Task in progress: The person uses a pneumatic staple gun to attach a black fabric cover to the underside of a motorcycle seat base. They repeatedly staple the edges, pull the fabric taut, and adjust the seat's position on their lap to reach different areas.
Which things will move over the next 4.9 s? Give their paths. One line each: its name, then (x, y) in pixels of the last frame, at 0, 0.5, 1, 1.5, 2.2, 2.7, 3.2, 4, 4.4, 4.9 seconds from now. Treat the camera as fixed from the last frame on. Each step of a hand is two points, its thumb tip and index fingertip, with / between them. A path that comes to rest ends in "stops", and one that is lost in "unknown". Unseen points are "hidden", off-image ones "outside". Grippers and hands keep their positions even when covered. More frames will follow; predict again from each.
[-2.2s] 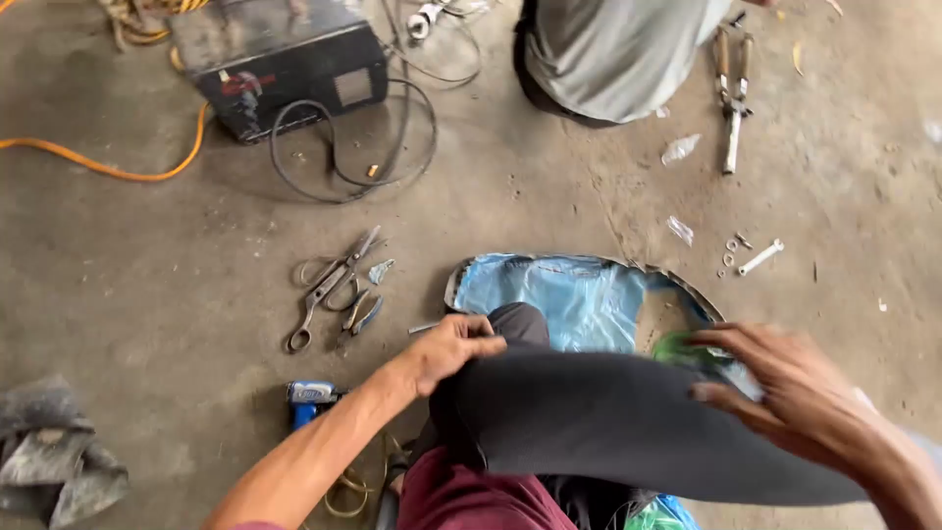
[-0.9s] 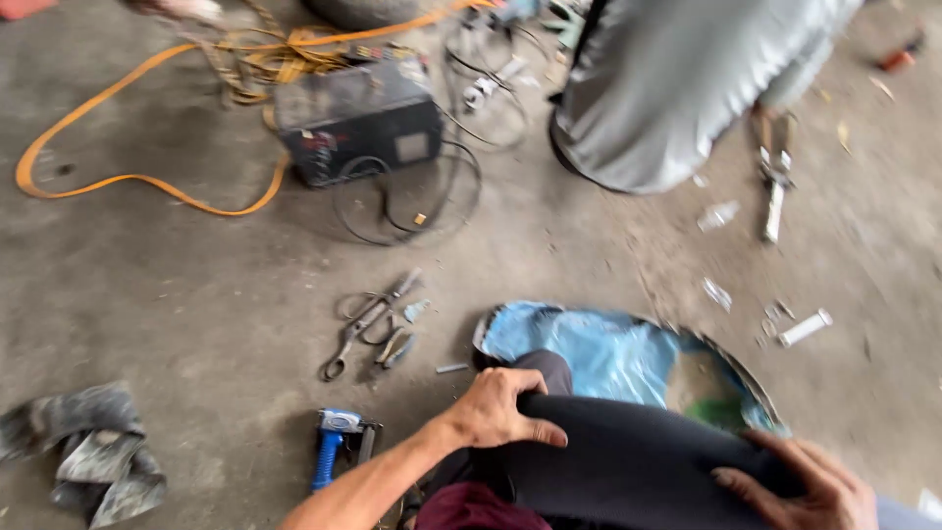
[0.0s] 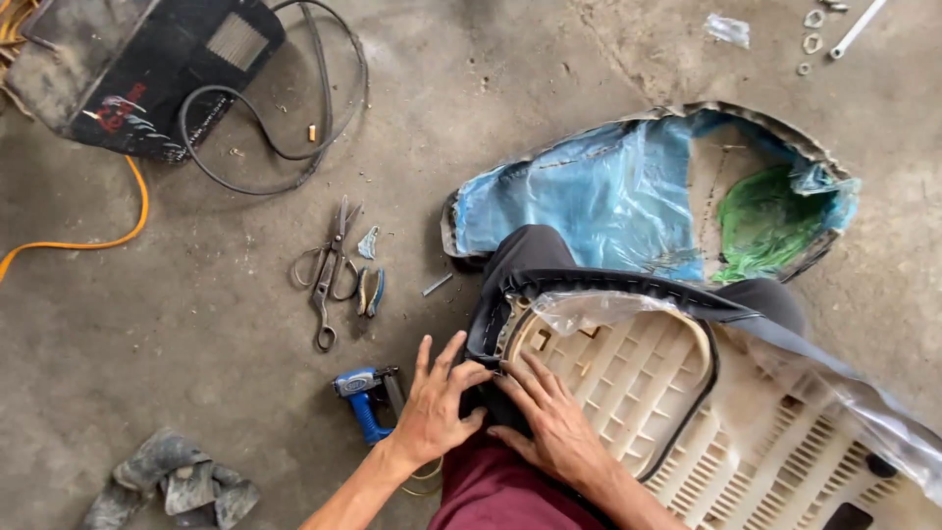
motorcycle seat with black cover: (714, 420) (707, 410) (718, 432) (703, 444) (672, 481) (675, 465) (682, 465) (679, 460) (696, 463) (681, 456)
blue pneumatic staple gun: (368, 402) (376, 406) (374, 409) (427, 412) (464, 406) (445, 422) (469, 418) (465, 437) (446, 436) (474, 453)
left hand: (483, 402)/(487, 373) (365, 378)/(345, 375) (378, 399)/(362, 396) (445, 436)/(438, 379) (468, 424)/(490, 370) (479, 442)/(472, 389) (472, 442)/(491, 384) (486, 459)/(488, 402) (486, 454)/(466, 411) (513, 474)/(499, 418)
right hand: (491, 429)/(494, 380) (493, 425)/(500, 379) (498, 427)/(504, 389) (507, 426)/(507, 397) (514, 441)/(508, 410) (517, 435)/(507, 394) (519, 416)/(531, 385) (516, 415)/(526, 412) (546, 423)/(536, 402) (537, 436)/(525, 405)

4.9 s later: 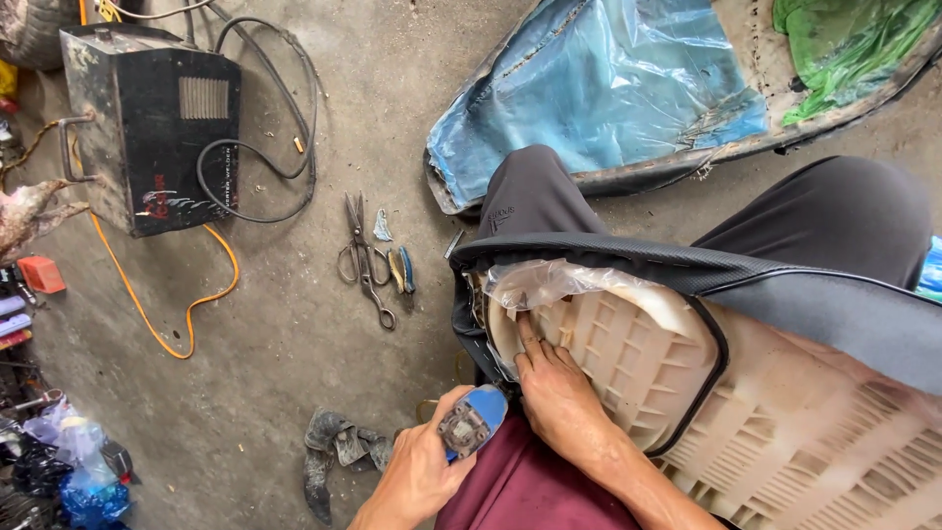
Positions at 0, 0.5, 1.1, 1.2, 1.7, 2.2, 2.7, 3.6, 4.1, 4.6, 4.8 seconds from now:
motorcycle seat with black cover: (724, 390) (727, 393) (736, 384) (736, 377) (730, 383) (746, 365) (737, 360) (736, 386) (730, 373) stops
blue pneumatic staple gun: (471, 421) (463, 442) (476, 436) (467, 448) (493, 426) (367, 435) (382, 384) (449, 349) (414, 340) (438, 369) (441, 363)
left hand: (487, 446)/(475, 390) (477, 463)/(472, 410) (485, 463)/(481, 401) (478, 477)/(474, 411) (496, 454)/(495, 397) (381, 446)/(372, 402) (392, 412)/(390, 351) (425, 370)/(461, 315) (407, 370)/(433, 317) (404, 394)/(450, 332) (404, 388)/(452, 330)
right hand: (542, 393)/(523, 362) (542, 387)/(523, 361) (552, 376)/(523, 353) (554, 370)/(525, 353) (551, 372)/(516, 340) (499, 360)/(497, 334) (502, 343)/(481, 312) (516, 369)/(498, 327) (523, 364)/(499, 326) stops

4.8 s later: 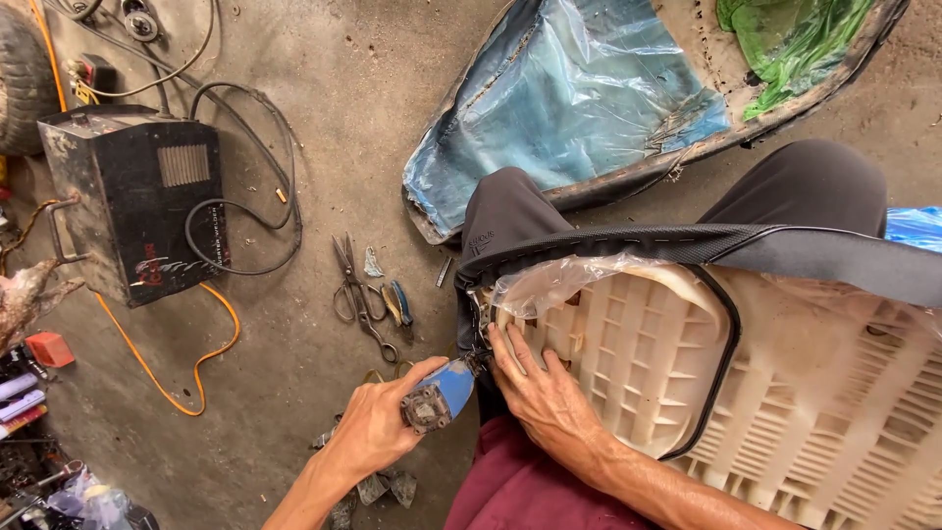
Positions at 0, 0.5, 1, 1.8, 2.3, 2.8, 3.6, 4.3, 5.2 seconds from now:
motorcycle seat with black cover: (729, 375) (726, 382) (736, 367) (749, 331) (714, 328) (689, 338) (687, 332) (681, 324) (709, 270)
blue pneumatic staple gun: (439, 396) (454, 392) (431, 374) (451, 401) (394, 425) (394, 425) (394, 425) (394, 425) hidden
left hand: (405, 427)/(446, 362) (422, 420)/(458, 355) (425, 404)/(439, 352) (456, 380)/(457, 385) (447, 301)/(451, 266) (464, 300)/(461, 267) (472, 354)/(457, 299) (458, 348)/(468, 307) (540, 375)/(492, 308)
right hand: (522, 389)/(496, 355) (523, 392)/(510, 373) (530, 382)/(514, 368) (515, 379)/(488, 352) (522, 374)/(485, 346) (465, 308)/(452, 265) (488, 328)/(473, 277) (494, 325)/(454, 275) outside

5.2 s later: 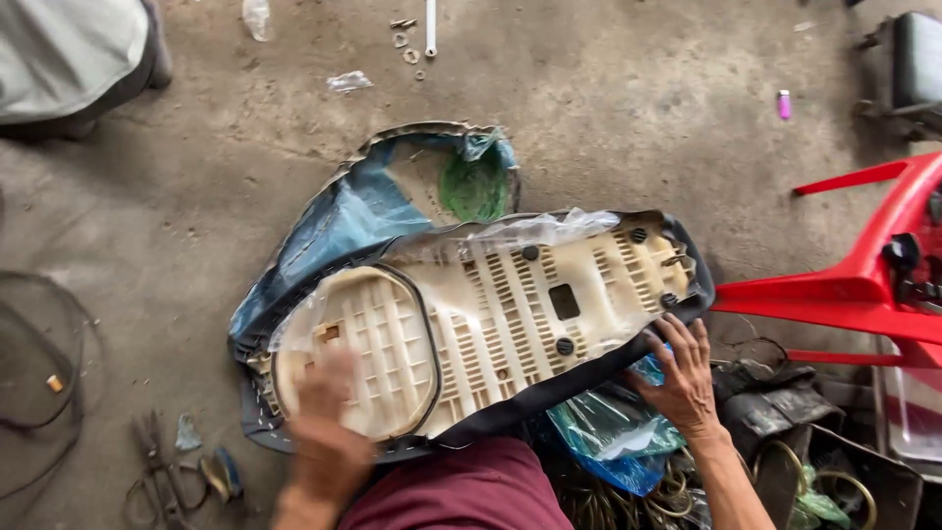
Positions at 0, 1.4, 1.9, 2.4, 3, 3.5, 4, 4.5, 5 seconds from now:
motorcycle seat with black cover: (478, 327) (409, 489) (406, 483) (392, 416) (409, 381) (434, 429) (281, 447) (434, 294) (470, 286)
left hand: (394, 414)/(349, 365) (457, 519)/(427, 482) (464, 448)/(439, 436) (397, 293)/(386, 310) (401, 298)/(392, 313) (412, 360)/(399, 353) (394, 376)/(374, 349) (308, 389)/(322, 367) (431, 346)/(428, 340)
right hand: (624, 368)/(643, 334) (557, 433)/(567, 414) (558, 387)/(572, 360) (443, 417)/(464, 366) (581, 308)/(612, 277) (430, 392)/(434, 371) (411, 367)/(432, 365) (473, 200)/(481, 228) (519, 227)/(517, 249)

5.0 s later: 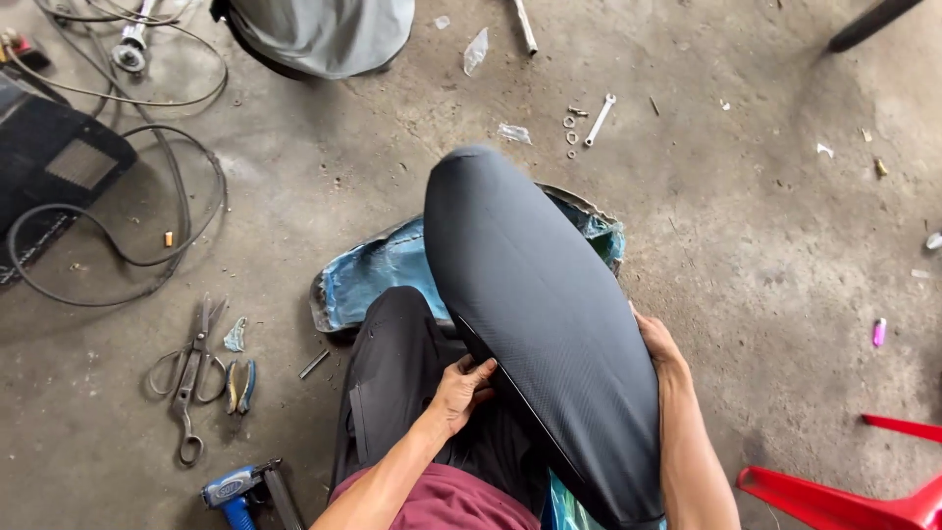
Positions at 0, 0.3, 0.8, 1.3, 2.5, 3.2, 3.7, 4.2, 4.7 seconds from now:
motorcycle seat with black cover: (548, 331) (546, 307) (481, 366) (463, 381) (469, 364) (469, 365) (469, 379) (470, 380) (476, 381)
blue pneumatic staple gun: (250, 498) (250, 498) (250, 498) (250, 498) (250, 498) (236, 475) (341, 527) (359, 508) (346, 522)
left hand: (495, 361)/(488, 357) (481, 400)/(490, 389) (526, 421)/(542, 328) (521, 416)/(500, 359) (407, 468)/(412, 439) (256, 493)/(222, 464) (378, 529)/(358, 475) (400, 518)/(382, 467) (383, 522)/(363, 479)
right hand: (613, 305)/(599, 324) (648, 298)/(625, 308) (528, 330)/(518, 320) (542, 397)/(546, 386) (416, 496)/(419, 451) (426, 468)/(419, 455) (435, 480)/(425, 440) (438, 492)/(432, 436) (448, 490)/(443, 433)

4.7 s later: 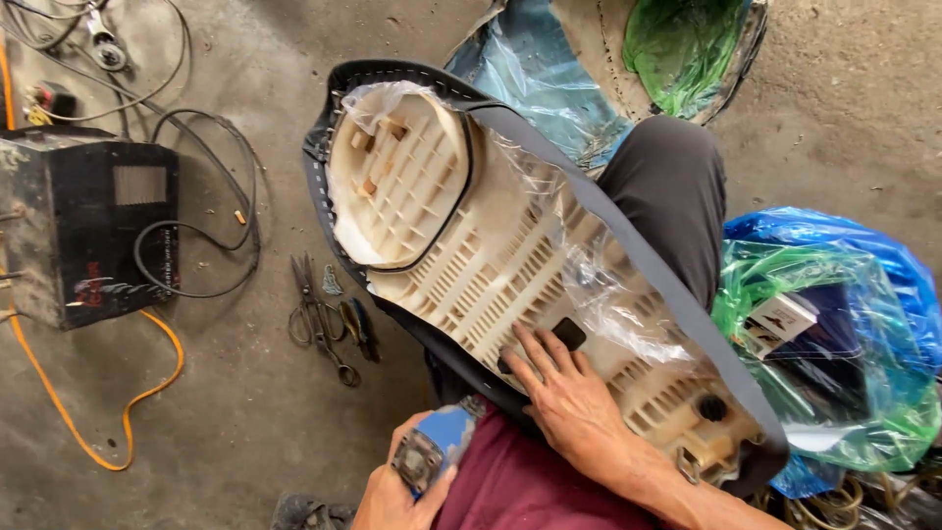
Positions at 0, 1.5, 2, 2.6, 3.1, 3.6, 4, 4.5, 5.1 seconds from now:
motorcycle seat with black cover: (537, 280) (521, 255) (481, 233) (635, 164) (279, 45) (582, 388) (528, 403) (499, 428) (536, 424)
blue pneumatic staple gun: (434, 448) (375, 389) hidden hidden hidden outside stops
left hand: (452, 460)/(434, 413) (391, 384)/(358, 389) (436, 336)/(427, 351) (572, 313)/(521, 282) (225, 285)/(197, 271) outside (318, 452)/(337, 384) (303, 405)/(287, 402) (346, 363)/(342, 366)
right hand: (531, 403)/(506, 351) (536, 355)/(517, 308) (617, 247)/(602, 204) (811, 60)/(741, 43) unknown

